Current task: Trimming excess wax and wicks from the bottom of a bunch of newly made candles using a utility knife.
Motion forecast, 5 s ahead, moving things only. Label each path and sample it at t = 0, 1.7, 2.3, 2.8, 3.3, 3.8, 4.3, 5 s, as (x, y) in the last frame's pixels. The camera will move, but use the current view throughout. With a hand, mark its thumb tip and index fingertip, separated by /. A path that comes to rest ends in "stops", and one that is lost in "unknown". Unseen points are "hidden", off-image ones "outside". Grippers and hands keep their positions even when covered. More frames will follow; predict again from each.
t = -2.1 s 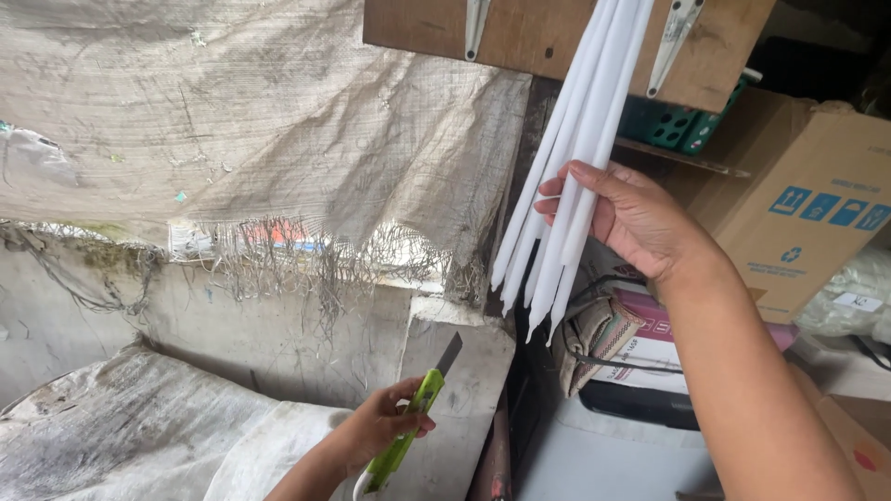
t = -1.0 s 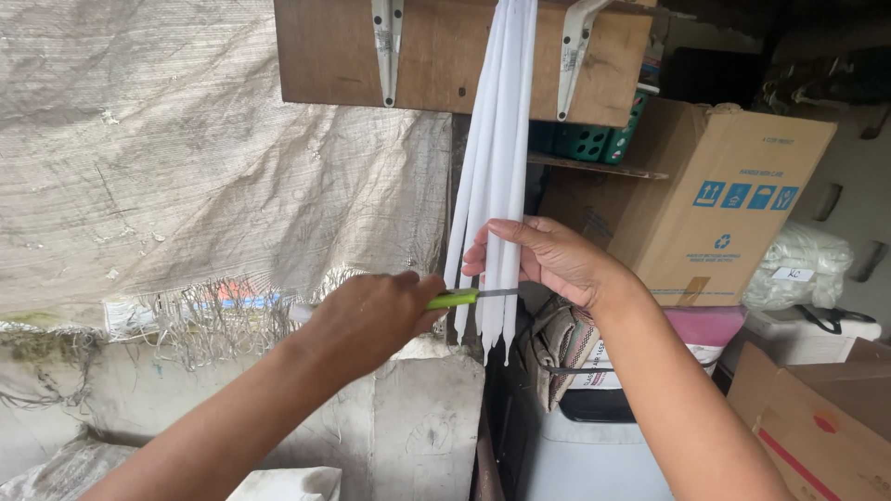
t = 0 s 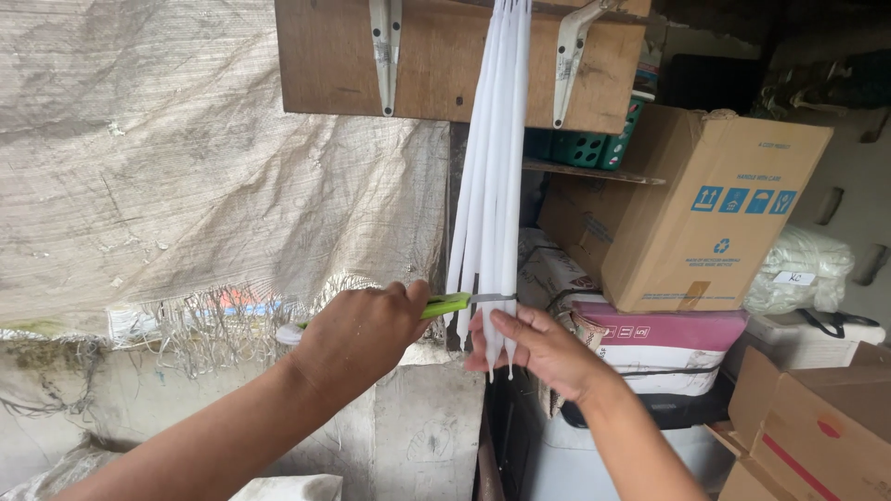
green utility knife: (415, 310) (349, 369) (360, 326) (385, 302) (383, 300) (489, 228) (497, 216) (460, 213)
bunch of white candles: (493, 174) (495, 167) (483, 170) (484, 178) (481, 164) (491, 162) (487, 159) (509, 184)
left hand: (423, 322)/(408, 310) (357, 375)/(341, 374) (382, 334)/(362, 336) (397, 313)/(376, 303) (395, 312)/(375, 303) (501, 245)/(474, 234) (502, 228)/(481, 221) (467, 253)/(455, 221)
right hand: (495, 315)/(467, 325) outside (446, 254)/(471, 263) (474, 273)/(470, 292) (470, 273)/(468, 297) (524, 363)/(525, 386) (475, 334)/(502, 316) (508, 342)/(527, 309)

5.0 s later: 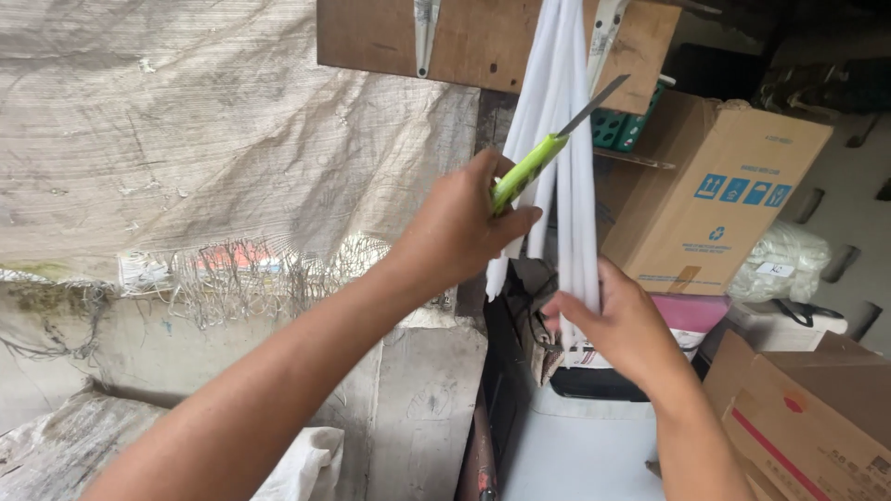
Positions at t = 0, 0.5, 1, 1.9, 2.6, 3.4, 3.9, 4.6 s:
green utility knife: (521, 175) (491, 240) (456, 270) (452, 267) (451, 263) (461, 274) (384, 315) (514, 205)
bunch of white candles: (560, 153) (540, 149) (536, 152) (533, 151) (533, 153) (539, 136) (532, 120) (536, 114)
left hand: (525, 215)/(513, 183) (522, 270)/(493, 267) (467, 276)/(442, 274) (458, 276)/(444, 266) (452, 265)/(445, 259) (434, 278)/(444, 282) (382, 322)/(365, 332) (530, 214)/(512, 209)
right hand: (549, 303)/(563, 275) (532, 175)/(514, 185) (523, 197)/(512, 203) (522, 185)/(515, 186) (521, 280)/(495, 281) (538, 308)/(525, 327) (497, 441)/(488, 418) (529, 224)/(541, 224)

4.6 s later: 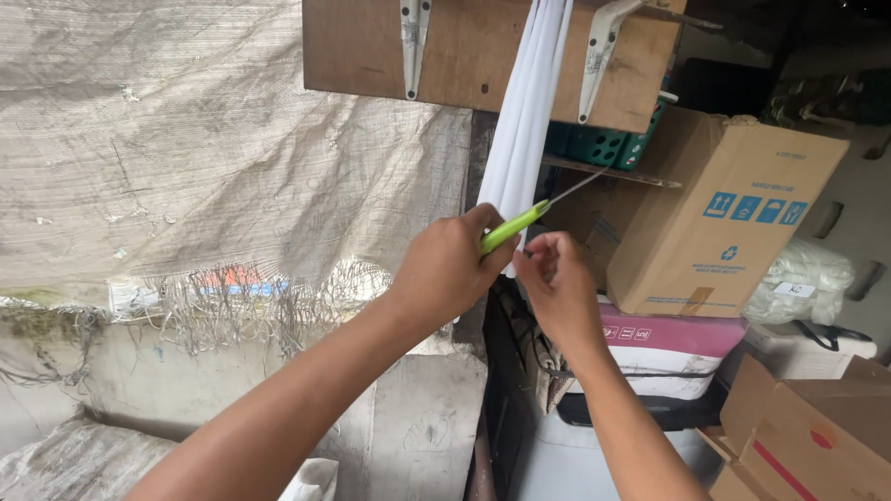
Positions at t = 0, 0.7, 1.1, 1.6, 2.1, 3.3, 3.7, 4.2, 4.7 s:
green utility knife: (498, 235) (436, 297) (435, 293) (475, 229) (522, 212) (488, 269) (434, 303) (430, 303) (446, 284)
bunch of white candles: (522, 139) (525, 161) (519, 159) (522, 158) (518, 141) (527, 171) (525, 178) (527, 177) (523, 170)
left hand: (514, 246)/(497, 239) (430, 303)/(422, 302) (430, 294)/(421, 299) (502, 247)/(479, 253) (528, 229)/(504, 210) (507, 297)/(496, 286) (434, 310)/(419, 312) (446, 319)/(428, 314) (478, 288)/(483, 282)
right hand: (517, 254)/(531, 253) (514, 270)/(524, 287) (517, 265)/(520, 299) (490, 323)/(494, 343) (517, 376)/(517, 376) (509, 214)/(495, 211) (512, 224)/(494, 232) (507, 223)/(490, 234) (536, 168)/(491, 185)

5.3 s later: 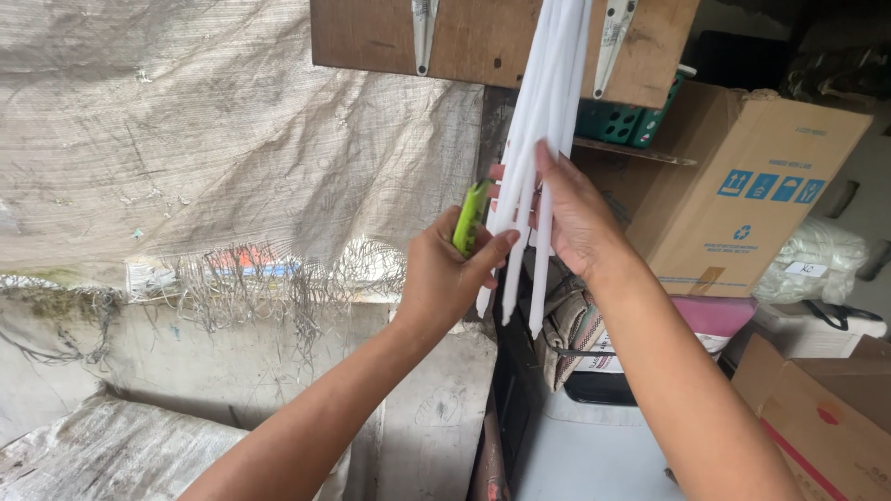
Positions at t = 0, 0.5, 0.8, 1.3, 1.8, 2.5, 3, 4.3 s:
green utility knife: (466, 223) (442, 287) (437, 273) (440, 276) (454, 277) (434, 267) (385, 307) (427, 265)
bunch of white candles: (540, 146) (537, 146) (541, 143) (534, 140) (550, 136) (542, 115) (542, 115) (537, 138)
white wax candle ends: hidden hidden hidden hidden (537, 302) (473, 402) hidden hidden
left hand: (519, 229)/(494, 237) (447, 297)/(436, 291) (433, 273)/(432, 276) (432, 276)/(434, 285) (430, 278)/(436, 295) (428, 268)/(414, 276) (384, 316)/(382, 312) (443, 272)/(411, 281)
right hand: (535, 145)/(519, 144) (512, 186)/(504, 197) (513, 189)/(502, 207) (518, 288)/(494, 290) (525, 298)/(508, 313) (467, 424)/(448, 420) (519, 444)/(505, 417) (505, 236)/(512, 262)

